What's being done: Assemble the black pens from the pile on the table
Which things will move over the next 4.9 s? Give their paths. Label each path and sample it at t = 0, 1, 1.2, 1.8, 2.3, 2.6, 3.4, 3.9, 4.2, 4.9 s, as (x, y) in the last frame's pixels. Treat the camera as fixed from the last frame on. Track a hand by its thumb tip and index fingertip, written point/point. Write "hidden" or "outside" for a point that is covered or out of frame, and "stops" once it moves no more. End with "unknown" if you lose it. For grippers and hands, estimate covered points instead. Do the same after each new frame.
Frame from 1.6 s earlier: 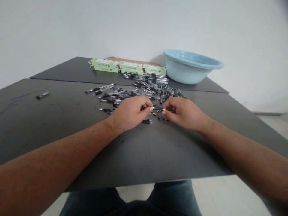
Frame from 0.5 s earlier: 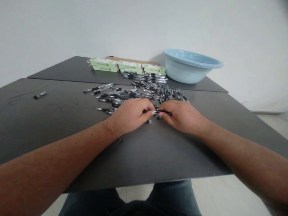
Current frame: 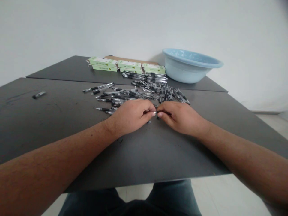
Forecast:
black gel pen: (160, 112) (161, 107) (160, 106) (160, 107) (161, 109) (162, 109) (160, 107) (167, 97) (167, 113) (163, 109)
left hand: (153, 113)/(153, 113) (150, 107)/(150, 108) (149, 106)/(148, 107) (149, 106)/(148, 107) (150, 110)/(149, 109) (150, 110)/(150, 111) (149, 108)/(149, 108) (146, 104)/(147, 104) (144, 102)/(144, 103) (148, 109)/(153, 106)
right hand: (159, 115)/(158, 115) (165, 110)/(162, 108) (166, 107)/(164, 108) (166, 109)/(163, 110) (165, 107)/(163, 111) (162, 113)/(158, 106) (165, 109)/(163, 109) (170, 102)/(169, 100) (166, 119)/(169, 118) (166, 114)/(166, 115)

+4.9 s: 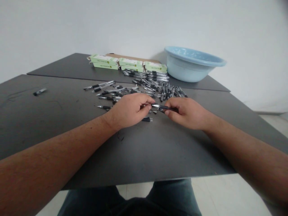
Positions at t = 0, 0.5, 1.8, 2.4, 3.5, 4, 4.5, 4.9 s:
black gel pen: (164, 107) (164, 105) (163, 105) (163, 105) (172, 94) (151, 72) hidden hidden
clear pen cap with black clip: (162, 111) (156, 107) (157, 105) (156, 104) hidden hidden hidden hidden
left hand: (149, 106)/(154, 104) (154, 111)/(155, 110) (154, 106)/(155, 104) (153, 107)/(155, 104) (146, 99)/(147, 96) (146, 102)/(149, 101) stops
right hand: (167, 112)/(167, 113) (165, 110)/(165, 109) (168, 107)/(166, 109) (168, 107)/(166, 110) (174, 94)/(172, 96) (155, 73)/(155, 74) unknown

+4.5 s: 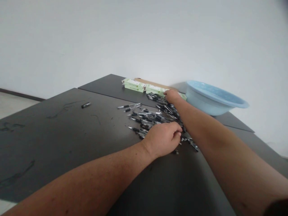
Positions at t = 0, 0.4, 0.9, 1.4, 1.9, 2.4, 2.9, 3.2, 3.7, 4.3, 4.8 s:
black gel pen: hidden hidden hidden hidden (185, 131) (186, 132) (187, 138) (189, 141) (195, 134) (190, 141) (194, 140)
left hand: (179, 135)/(182, 135) (178, 133)/(181, 133) (178, 133)/(179, 130) (176, 130)/(176, 128) (176, 130)/(177, 127) (174, 131)/(177, 125) (181, 139)/(181, 137) (183, 141)/(183, 142) (175, 128)/(178, 127) (186, 142)/(180, 143) (184, 140)/(178, 140)

